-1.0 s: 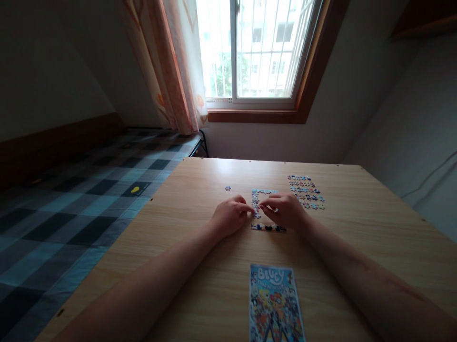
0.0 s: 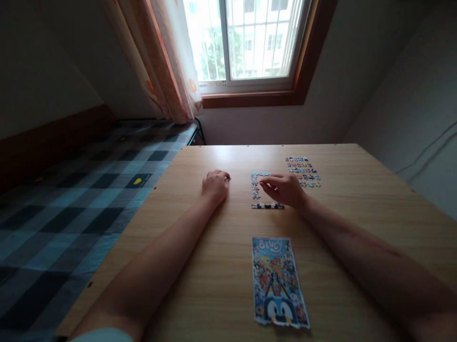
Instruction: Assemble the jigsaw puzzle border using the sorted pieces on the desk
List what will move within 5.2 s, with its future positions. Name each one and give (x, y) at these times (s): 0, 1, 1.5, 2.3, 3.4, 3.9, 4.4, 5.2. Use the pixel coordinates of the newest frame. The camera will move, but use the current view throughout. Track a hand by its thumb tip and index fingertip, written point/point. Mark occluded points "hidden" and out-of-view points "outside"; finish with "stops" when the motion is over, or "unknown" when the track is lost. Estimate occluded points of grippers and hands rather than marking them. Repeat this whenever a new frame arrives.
small blue-purple jigsaw edge piece: (227, 178) hidden hidden hidden (254, 190) (257, 194) (254, 201) (253, 202)
left hand: (227, 180)/(229, 179) (230, 180)/(229, 179) (231, 181)/(230, 180) (238, 190)/(240, 189) (255, 189)/(255, 187) (259, 194)/(259, 191) (249, 190)/(250, 183) (254, 194)/(253, 186)
right hand: (263, 186)/(261, 187) (269, 198)/(267, 199) (265, 205)/(264, 208) (263, 204)/(263, 206) (262, 199)/(259, 195) (260, 200)/(257, 199) (259, 201)/(257, 202) (258, 204)/(254, 207)

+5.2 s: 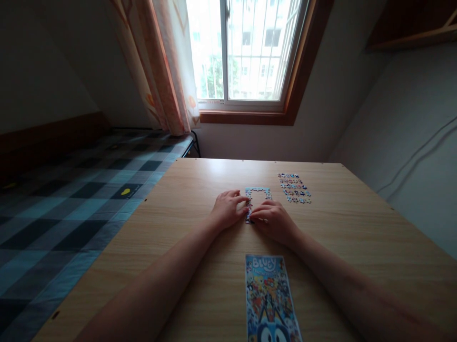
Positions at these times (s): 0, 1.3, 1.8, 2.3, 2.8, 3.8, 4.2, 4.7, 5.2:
left hand: (249, 208)/(249, 200) (249, 208)/(249, 201) (251, 214)/(250, 200) (252, 214)/(250, 200) (251, 214)/(249, 200) (250, 207)/(248, 199) (250, 209)/(248, 198) (251, 219)/(247, 206) (245, 222)/(244, 219)
right hand: (253, 219)/(249, 222) (253, 223)/(252, 225) (253, 223)/(251, 225) (253, 223)/(252, 225) (253, 223)/(252, 227) (265, 207)/(261, 206) (276, 201)/(271, 190) (261, 215)/(252, 211) (257, 217)/(250, 212)

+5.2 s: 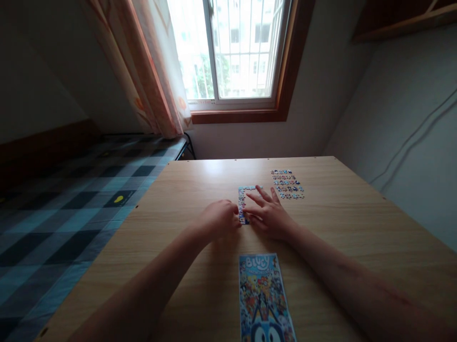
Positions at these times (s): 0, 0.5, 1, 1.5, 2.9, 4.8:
left hand: (238, 223)/(237, 219) (240, 222)/(237, 222) (240, 221)/(238, 219) (241, 219)/(243, 214) (237, 206)/(236, 197) unknown
right hand: (250, 217)/(243, 212) (249, 216)/(243, 213) (249, 216)/(243, 213) (250, 216)/(243, 213) (266, 197)/(261, 192) (269, 192)/(262, 189)

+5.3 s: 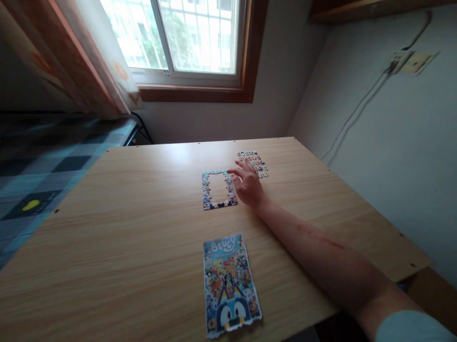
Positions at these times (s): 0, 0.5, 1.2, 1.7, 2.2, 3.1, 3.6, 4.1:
right hand: (233, 176)/(226, 173) (235, 184)/(227, 173) (231, 183)/(229, 174) (229, 186)/(225, 178) unknown

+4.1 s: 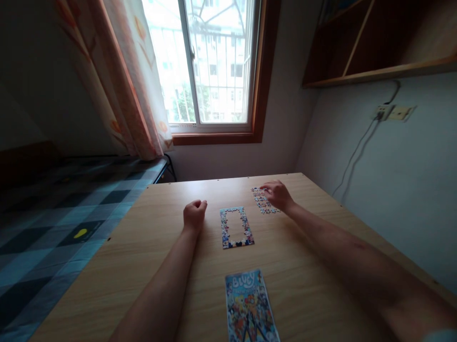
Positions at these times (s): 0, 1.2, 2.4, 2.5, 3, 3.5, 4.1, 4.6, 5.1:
small light-and-dark blue jigsaw piece: hidden (264, 188) (246, 226) (245, 227) (244, 228) (243, 230) stops
left hand: (205, 202)/(200, 212) (207, 201)/(201, 212) (216, 217)/(211, 227) (215, 220)/(213, 228) (243, 237)/(237, 236) (238, 231)/(234, 235) (235, 232)/(235, 235) (239, 235)/(238, 234) (240, 236)/(237, 234)
right hand: (265, 192)/(260, 190) (264, 191)/(263, 188) (246, 223)/(245, 220) (244, 226)/(244, 222) (245, 226)/(241, 221) (244, 234)/(240, 223) (242, 238)/(242, 230) (243, 235)/(245, 228) (243, 237)/(246, 230)

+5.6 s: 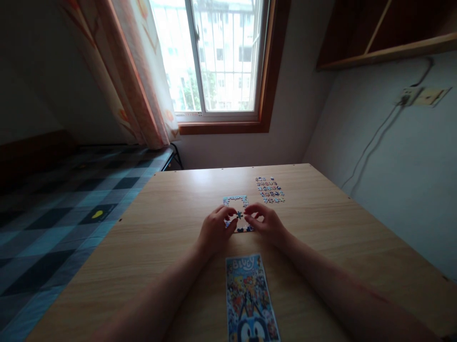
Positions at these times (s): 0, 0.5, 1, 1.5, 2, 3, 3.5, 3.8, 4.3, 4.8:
small light-and-dark blue jigsaw piece: (239, 216) (240, 223) stops
left hand: (234, 220)/(235, 217) (236, 225)/(237, 222) (235, 225)/(238, 219) (236, 228)/(239, 216) (237, 228)/(240, 216) (236, 227)/(240, 217) (229, 216)/(226, 207) stops
right hand: (245, 218)/(245, 213) (242, 224)/(240, 223) (242, 224)/(241, 224) (243, 226)/(239, 228) (244, 227)/(240, 227) (244, 225)/(241, 225) (250, 214)/(248, 214) (249, 216)/(245, 217) stops

